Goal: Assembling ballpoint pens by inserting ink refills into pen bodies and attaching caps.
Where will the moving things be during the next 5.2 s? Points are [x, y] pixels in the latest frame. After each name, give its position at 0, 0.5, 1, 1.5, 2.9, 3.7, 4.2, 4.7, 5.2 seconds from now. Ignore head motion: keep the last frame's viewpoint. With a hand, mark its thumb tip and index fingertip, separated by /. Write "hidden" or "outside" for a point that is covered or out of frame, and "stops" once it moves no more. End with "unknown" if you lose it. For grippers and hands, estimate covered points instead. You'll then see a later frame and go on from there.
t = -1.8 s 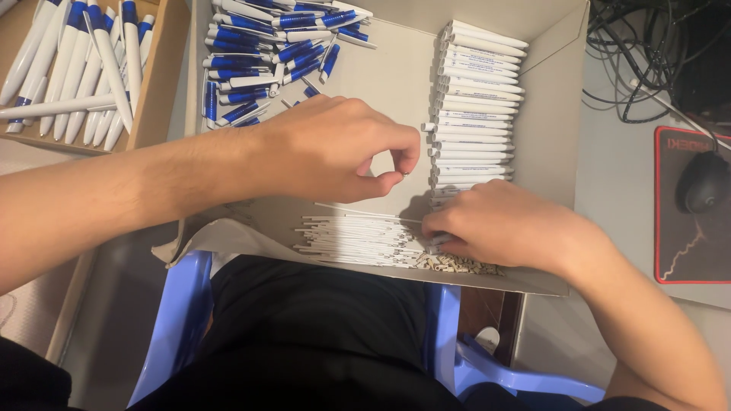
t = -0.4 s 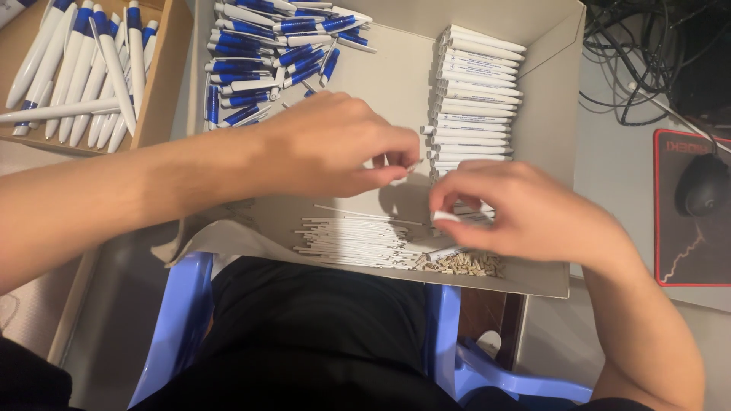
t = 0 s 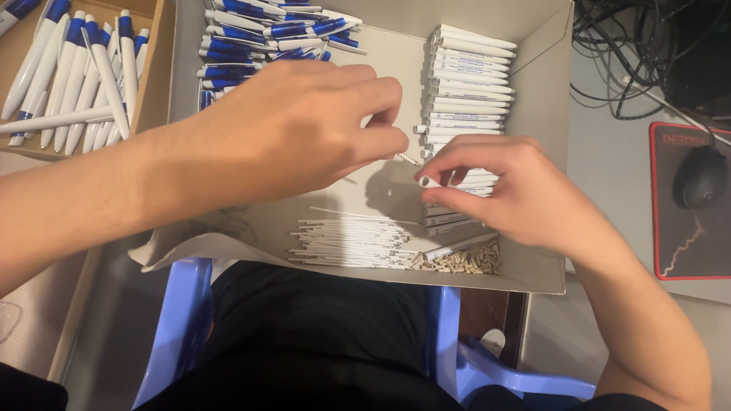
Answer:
white pen barrel: [433, 183] [415, 171] [397, 159] [391, 171] hidden [400, 168] [402, 162] [404, 167] [405, 171]
small beige pen insert: hidden hidden hidden hidden hidden [433, 172] [409, 156] [408, 162] [406, 167]
left hand: [373, 127]/[355, 143] [344, 120]/[390, 153] [359, 123]/[378, 94] [360, 176]/[354, 144] [375, 165]/[372, 185] [392, 177]/[404, 170] [394, 171]/[402, 172] [394, 176]/[397, 176] [392, 175]/[399, 183]
right hand: [423, 199]/[420, 184] [399, 183]/[398, 170] [394, 172]/[386, 161] [388, 187]/[384, 172] [495, 257]/[479, 265] [434, 177]/[429, 166] [441, 165]/[416, 153] [424, 168]/[416, 159] [420, 173]/[410, 161]

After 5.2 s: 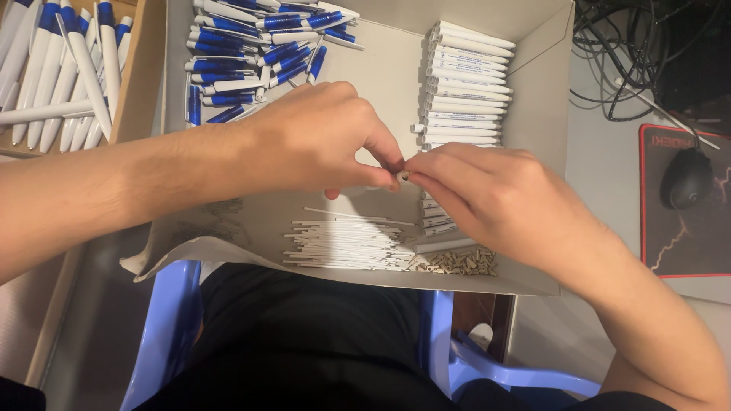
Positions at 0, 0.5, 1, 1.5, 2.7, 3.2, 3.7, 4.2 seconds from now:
white pen barrel: [403, 177] [400, 173] [384, 183] [388, 180] [383, 184] [388, 186] [381, 182] [398, 174]
blue pen cap with white clip: hidden hidden hidden [303, 129] [417, 159] [412, 175] [404, 164] [354, 171]
left hand: [390, 181]/[397, 189] [389, 178]/[399, 183] [336, 126]/[345, 106] [287, 116]/[290, 123] [412, 175]/[408, 167] [405, 187]/[402, 176] [395, 172]/[400, 162] [347, 188]/[344, 192]
right hand: [420, 181]/[410, 169] [422, 181]/[406, 164] [397, 190]/[388, 169] [396, 188]/[388, 172] [385, 198]/[398, 193] [385, 197]/[405, 198] [383, 194]/[392, 192] [421, 178]/[417, 178]

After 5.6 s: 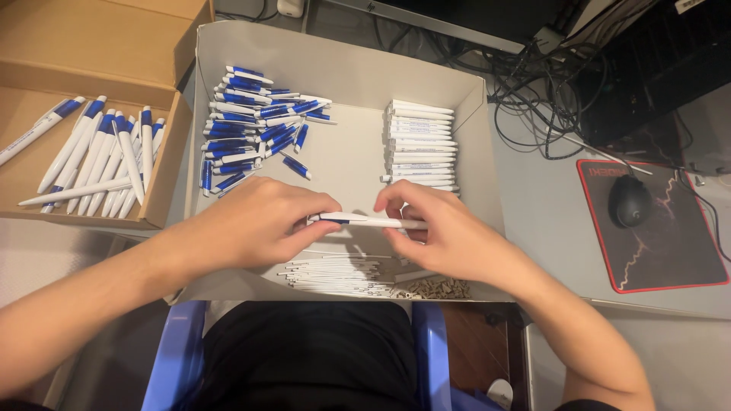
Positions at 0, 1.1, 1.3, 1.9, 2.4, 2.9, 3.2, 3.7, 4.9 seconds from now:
left hand: [328, 227]/[339, 220] [317, 236]/[286, 240] [316, 232]/[270, 241] [313, 224]/[275, 239] [314, 223]/[271, 241] [315, 225]/[270, 241] [315, 226]/[274, 243] [316, 227]/[278, 243] [316, 227]/[284, 242]
right hand: [388, 230]/[373, 207] [419, 232]/[405, 227] [422, 229]/[408, 225] [420, 235]/[417, 232] [421, 237]/[413, 231] [428, 227]/[423, 248] [423, 236]/[421, 231] [428, 229]/[422, 241] [423, 239]/[417, 238]

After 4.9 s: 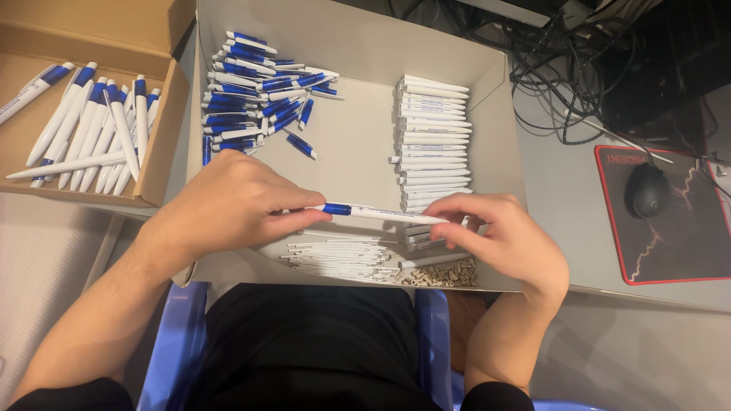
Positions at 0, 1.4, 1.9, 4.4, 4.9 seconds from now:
white pen barrel: [397, 216] [401, 214] [401, 215] hidden [86, 137]
blue pen cap with white clip: [336, 209] [337, 211] [336, 211] hidden [82, 93]
left hand: [326, 210]/[291, 225] [327, 214]/[287, 226] [327, 216]/[291, 228] [203, 96]/[208, 71] [248, 152]/[232, 167]
right hand: [437, 225]/[430, 224] [436, 222]/[438, 242] [437, 224]/[435, 240] [405, 242]/[412, 241] [395, 247]/[401, 242]

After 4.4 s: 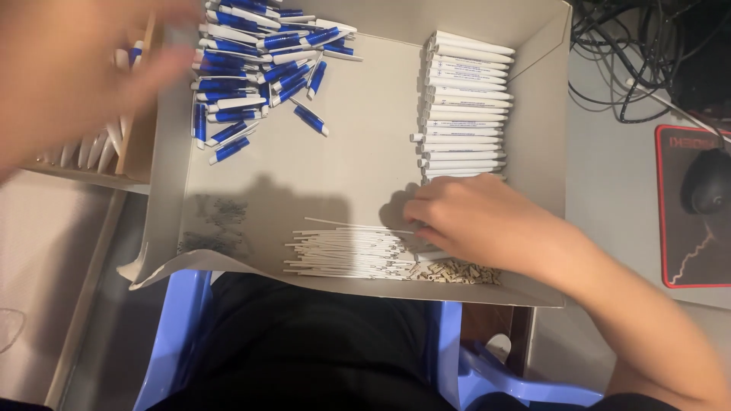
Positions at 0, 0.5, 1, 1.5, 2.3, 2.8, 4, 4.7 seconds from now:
thin white ink refill: hidden hidden [368, 215] [367, 209] [366, 198] [371, 200] [369, 204] [373, 188]
left hand: [188, 50]/[193, 17] [247, 120]/[230, 137] [214, 170]/[203, 176] [214, 170]/[213, 178] [354, 175]/[356, 178] [372, 189]/[371, 194] [373, 192]/[372, 196] [370, 191]/[363, 193]
right hand: [423, 230]/[430, 229] [410, 231]/[418, 227] [409, 218]/[419, 220] [395, 206]/[390, 204] [367, 206]/[360, 201] [371, 208]/[367, 207] [370, 209]/[365, 206] [430, 224]/[449, 231]

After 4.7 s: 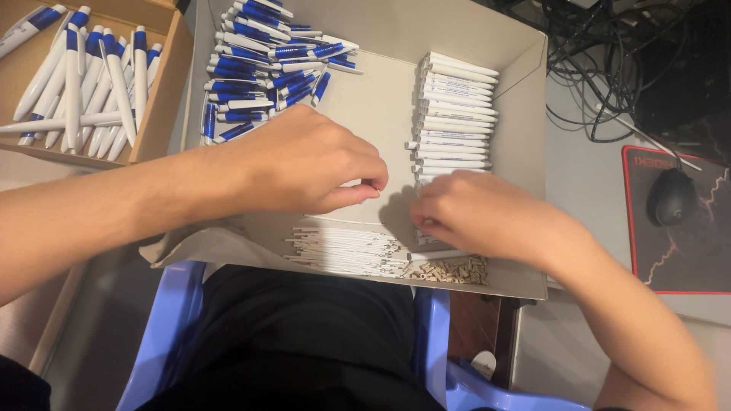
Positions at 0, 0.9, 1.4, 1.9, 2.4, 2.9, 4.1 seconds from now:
thin white ink refill: [372, 186] [390, 193] [400, 184] hidden hidden hidden hidden
white pen barrel: hidden [442, 225] [427, 199] [397, 187] [393, 194] [390, 200] hidden
left hand: [370, 188]/[363, 192] [376, 195]/[382, 189] [379, 174]/[354, 175] [373, 187]/[410, 180] [390, 183]/[418, 161] [388, 190]/[360, 194] [333, 166]/[359, 196]
right hand: [423, 225]/[441, 231] [439, 236]/[436, 223] [417, 207]/[420, 193] [396, 197]/[387, 173] [390, 198]/[375, 168] [389, 204]/[393, 197] [450, 253]/[453, 262]

